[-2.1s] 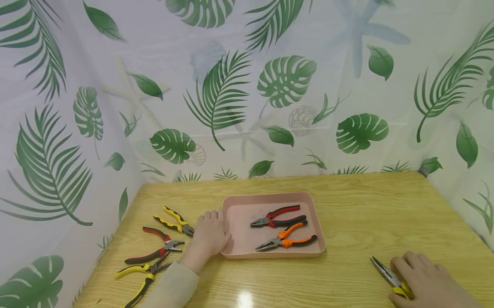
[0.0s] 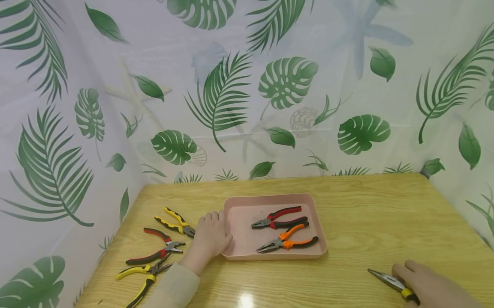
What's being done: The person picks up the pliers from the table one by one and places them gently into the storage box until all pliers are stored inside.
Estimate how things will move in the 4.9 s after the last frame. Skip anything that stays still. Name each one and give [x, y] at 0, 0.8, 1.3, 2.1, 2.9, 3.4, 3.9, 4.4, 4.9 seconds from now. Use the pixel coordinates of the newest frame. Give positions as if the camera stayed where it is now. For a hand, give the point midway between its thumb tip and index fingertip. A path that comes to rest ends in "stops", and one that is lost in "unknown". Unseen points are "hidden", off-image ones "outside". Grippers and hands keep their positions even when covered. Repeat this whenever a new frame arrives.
yellow and black needle-nose pliers: [404, 289] [405, 275] [399, 267] [393, 253] [381, 245] [374, 240] [367, 235] [358, 231] [351, 227]
right hand: [390, 280] [397, 270] [395, 261] [389, 249] [378, 241] [370, 237] [365, 233] [356, 228] [351, 223]

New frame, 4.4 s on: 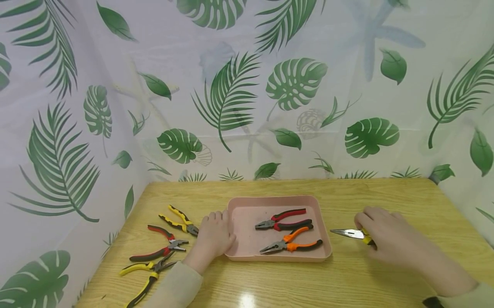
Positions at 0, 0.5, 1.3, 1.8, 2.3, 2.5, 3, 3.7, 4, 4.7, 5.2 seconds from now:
yellow and black needle-nose pliers: [364, 235] [357, 232] [339, 226] [330, 224] [321, 222] [318, 224] [313, 222] [307, 222] [302, 223] [294, 226] [288, 226]
right hand: [362, 232] [357, 228] [341, 223] [332, 221] [320, 220] [319, 220] [317, 219] [312, 219] [308, 219] [302, 221] [296, 222]

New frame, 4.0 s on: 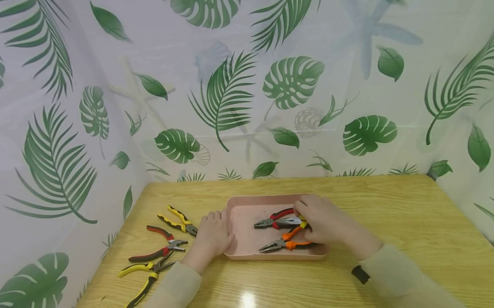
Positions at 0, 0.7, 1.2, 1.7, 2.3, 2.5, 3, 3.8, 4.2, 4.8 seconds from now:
yellow and black needle-nose pliers: [301, 222] [293, 225] [287, 225] [285, 229] stops
right hand: [307, 218] [300, 220] [295, 221] [292, 224] [291, 224] [291, 225] [292, 223] [294, 221] [295, 220] [300, 219]

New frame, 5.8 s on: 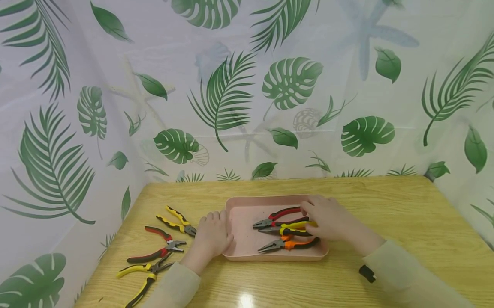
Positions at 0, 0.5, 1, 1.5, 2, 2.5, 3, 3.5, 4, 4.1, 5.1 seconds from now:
right hand: [309, 216] [314, 214] [318, 211] [321, 212] [322, 216] [321, 218] stops

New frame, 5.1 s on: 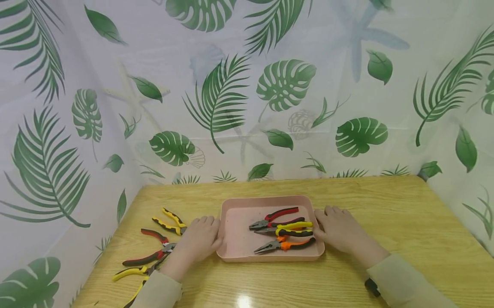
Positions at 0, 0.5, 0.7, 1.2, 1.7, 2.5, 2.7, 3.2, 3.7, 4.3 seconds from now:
left hand: [229, 226] [228, 225] [226, 224] [218, 223] [211, 222] [200, 219] [198, 219] [192, 216] [187, 215] [184, 217]

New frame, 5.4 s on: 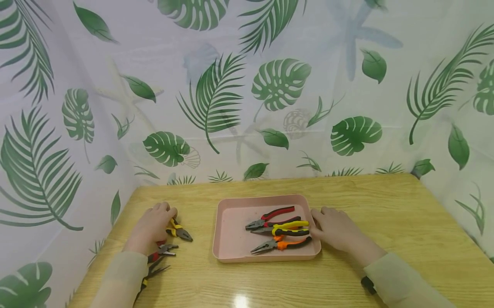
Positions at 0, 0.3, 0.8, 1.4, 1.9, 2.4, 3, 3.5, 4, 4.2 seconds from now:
yellow and black combination pliers: [174, 229] [176, 230] [177, 228] [177, 228] [180, 228] [184, 226] [188, 236] [189, 235] [191, 231] [192, 230]
left hand: [184, 220] [185, 222] [187, 223] [188, 223] [189, 221] [192, 219] [191, 219] [191, 219] [191, 216] [192, 214]

